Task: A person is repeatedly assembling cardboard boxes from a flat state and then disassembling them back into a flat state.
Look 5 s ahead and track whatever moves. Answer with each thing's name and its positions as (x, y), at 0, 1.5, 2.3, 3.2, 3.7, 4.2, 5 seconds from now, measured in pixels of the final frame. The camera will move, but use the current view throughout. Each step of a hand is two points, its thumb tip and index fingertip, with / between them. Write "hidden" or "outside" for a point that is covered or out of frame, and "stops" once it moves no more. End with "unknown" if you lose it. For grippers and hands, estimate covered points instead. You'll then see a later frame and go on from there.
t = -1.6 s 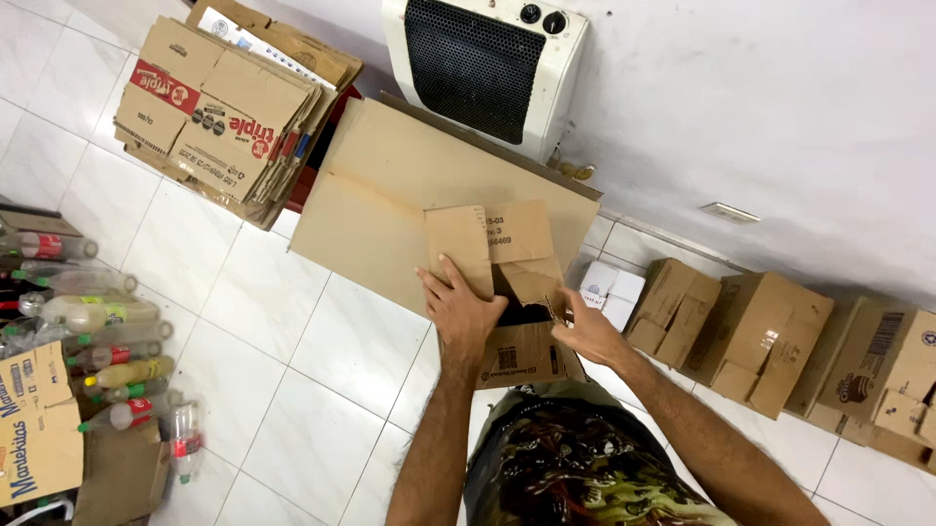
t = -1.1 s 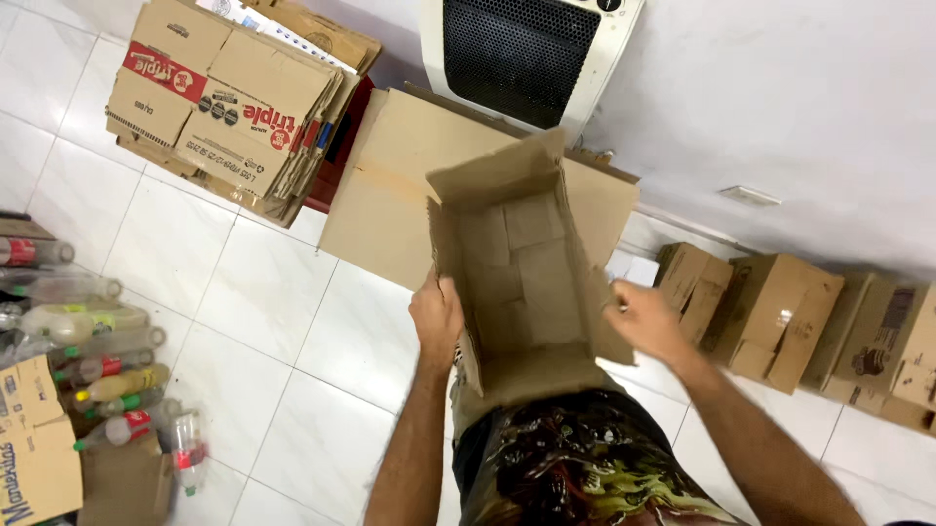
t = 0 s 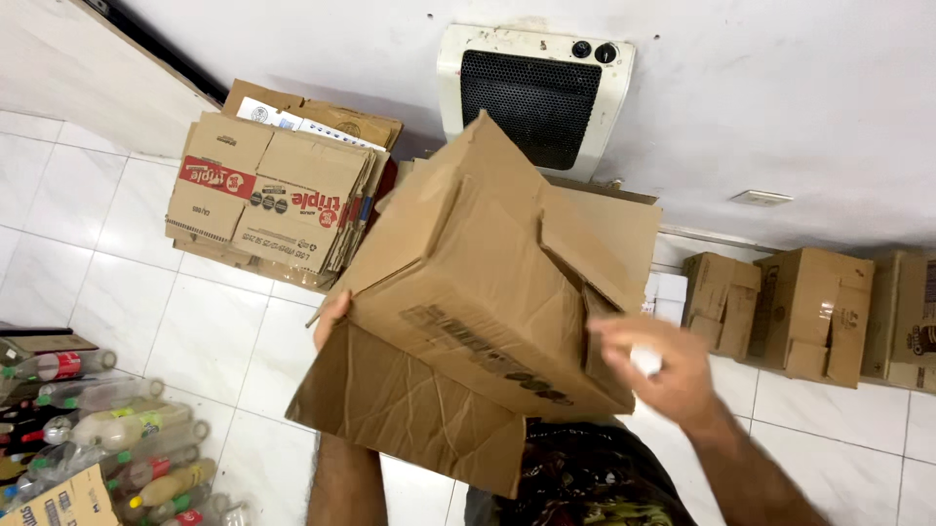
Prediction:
brown cardboard box printed 2315-03: (468, 300) (384, 267) (241, 195) (287, 194) stops
left hand: (387, 304)/(411, 282) (318, 345)/(306, 322) (146, 183)/(188, 221) (238, 250)/(193, 248) (436, 291)/(439, 281) (638, 367)/(637, 356) (678, 316)/(668, 316)
right hand: (611, 357)/(605, 350) (475, 141)/(498, 113) (271, 65)/(268, 51) (339, 240)/(339, 214) (436, 275)/(437, 249) (667, 373)/(665, 344) (705, 327)/(704, 321)

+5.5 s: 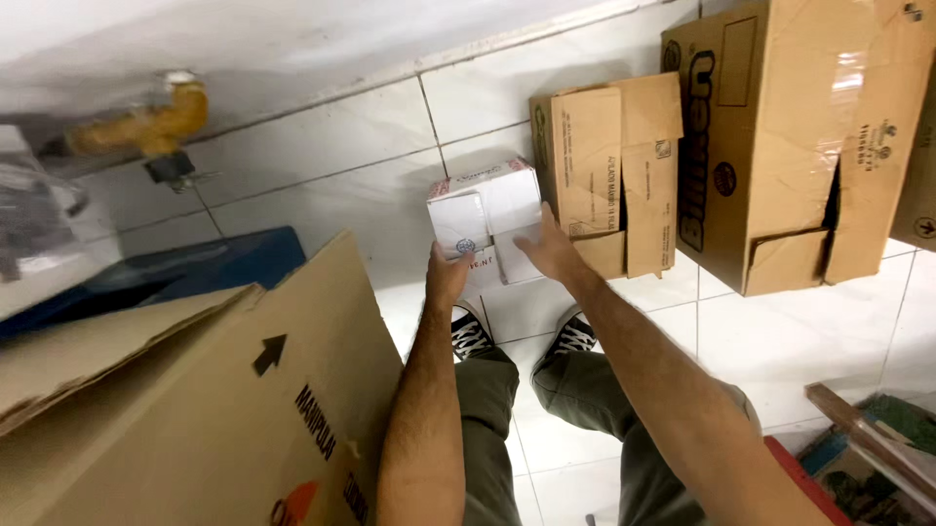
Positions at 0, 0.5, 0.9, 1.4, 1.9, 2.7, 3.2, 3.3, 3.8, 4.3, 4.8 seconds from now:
white and red Vimar box: (487, 226) (503, 263) outside hidden hidden outside hidden hidden hidden outside outside
left hand: (478, 251)/(441, 242) (509, 324)/(429, 308) outside unknown
right hand: (513, 238)/(541, 206) (515, 316)/(610, 248) outside unknown

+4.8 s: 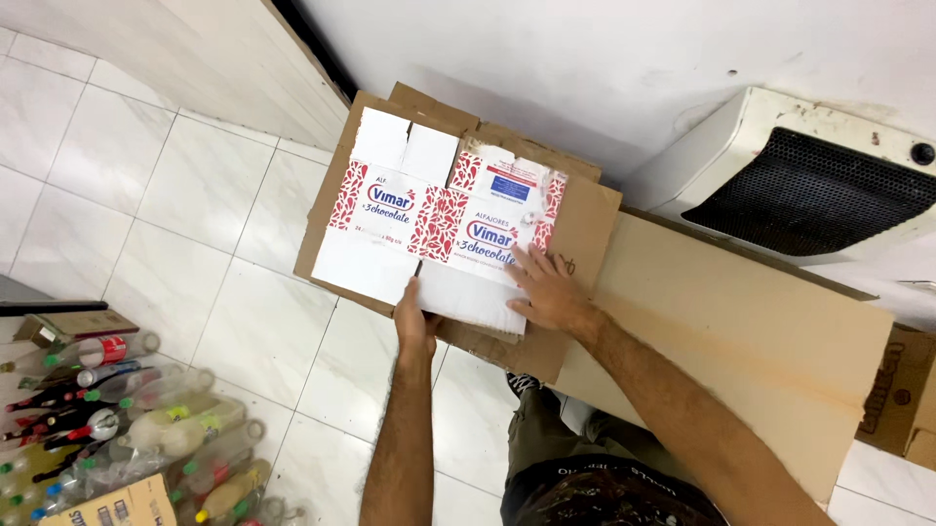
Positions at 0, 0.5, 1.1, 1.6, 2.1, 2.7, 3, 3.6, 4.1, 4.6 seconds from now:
left hand: (415, 270)/(417, 279) (502, 315)/(495, 317) (853, 482)/(833, 468) outside outside outside outside outside outside outside
right hand: (509, 306)/(504, 267) (548, 320)/(544, 279) (882, 491)/(878, 451) outside outside outside outside outside outside outside

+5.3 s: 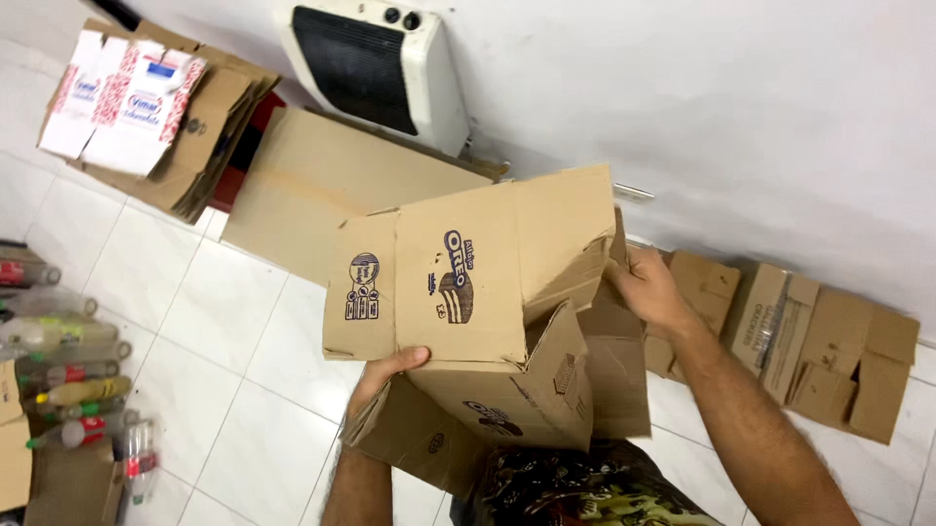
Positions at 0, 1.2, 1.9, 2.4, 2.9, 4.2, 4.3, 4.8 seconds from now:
brown Oreo cardboard box: (490, 314) (302, 231) (136, 114) (145, 119) (133, 102) stops
left hand: (434, 329)/(439, 332) (174, 249)/(188, 236) (45, 141)/(67, 148) (95, 153)/(110, 179) (183, 175)/(191, 179) (550, 358)/(545, 356) (578, 352)/(572, 350) (656, 352)/(645, 348)
right hand: (597, 253)/(608, 282) (331, 180)/(329, 187) (138, 94)/(161, 81) (149, 170)/(161, 154) (180, 161)/(191, 141) (564, 378)/(573, 373) (590, 381)/(597, 374) (669, 359)/(681, 362)

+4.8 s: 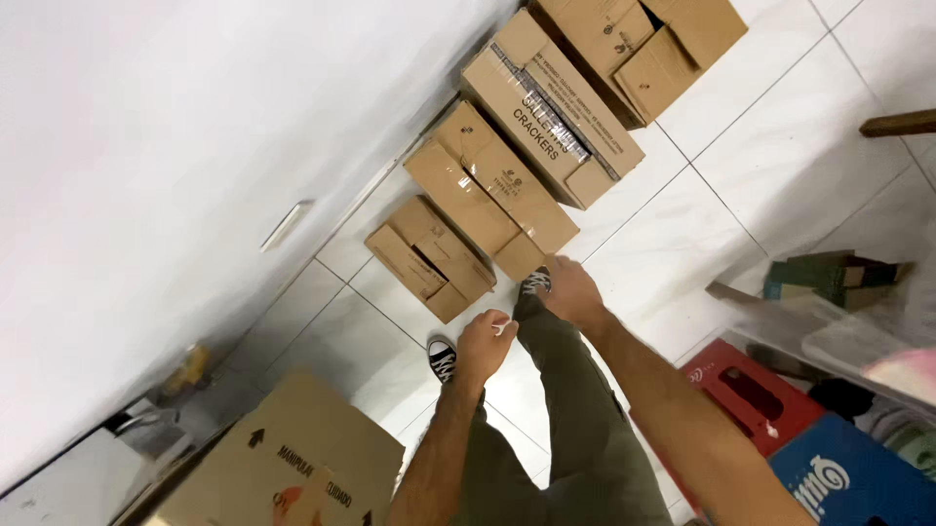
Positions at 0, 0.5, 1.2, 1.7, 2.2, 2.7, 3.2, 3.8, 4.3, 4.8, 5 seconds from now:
brown Billiken cardboard box: (490, 190) (491, 194) (483, 257) (425, 402) outside outside outside outside outside outside outside
left hand: (517, 324)/(508, 320) (507, 327)/(500, 328) (489, 371)/(488, 360) outside/(374, 490) outside outside outside outside outside outside outside
right hand: (534, 287)/(544, 263) (523, 234)/(539, 187) (569, 311)/(582, 324) outside outside outside outside outside outside outside outside

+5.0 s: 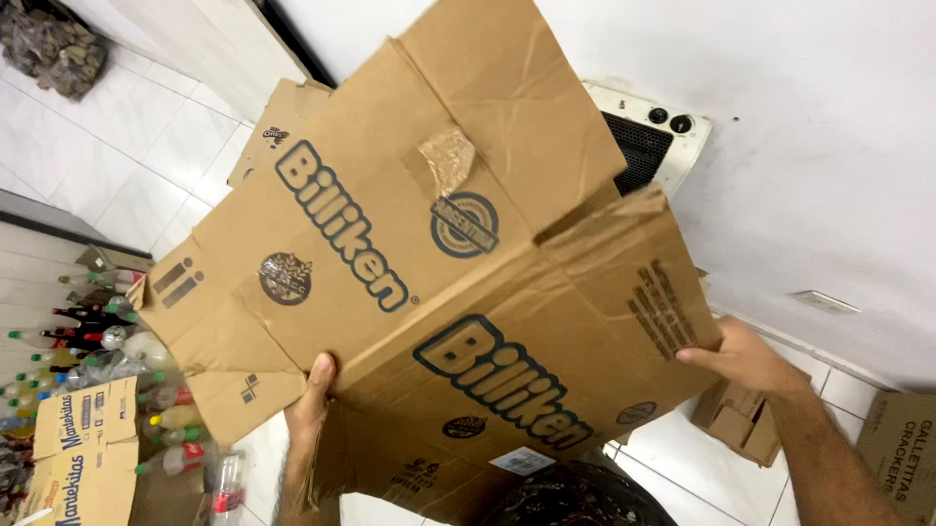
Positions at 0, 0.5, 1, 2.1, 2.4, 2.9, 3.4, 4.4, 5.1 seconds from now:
brown Billiken cardboard box: (439, 278) (306, 158) (333, 158) (389, 157) stops
small plain brown cardboard box: (743, 413) (743, 413) (743, 413) (743, 413) (743, 413) (743, 413) (743, 413) (751, 397) (812, 382)
left hand: (322, 357)/(294, 328) (184, 167)/(208, 164) (245, 152)/(274, 170) (494, 312)/(505, 304) (570, 379)/(582, 367) (699, 431)/(695, 421) (803, 452)/(792, 443) (749, 429)/(736, 419) (723, 365)/(718, 363)
right hand: (678, 354)/(666, 341) (482, 139)/(503, 135) (387, 216)/(396, 190) (513, 311)/(540, 285) (609, 372)/(629, 354) (740, 439)/(753, 431) (805, 446)/(812, 439) (787, 464)/(794, 461) (918, 446)/(911, 439)

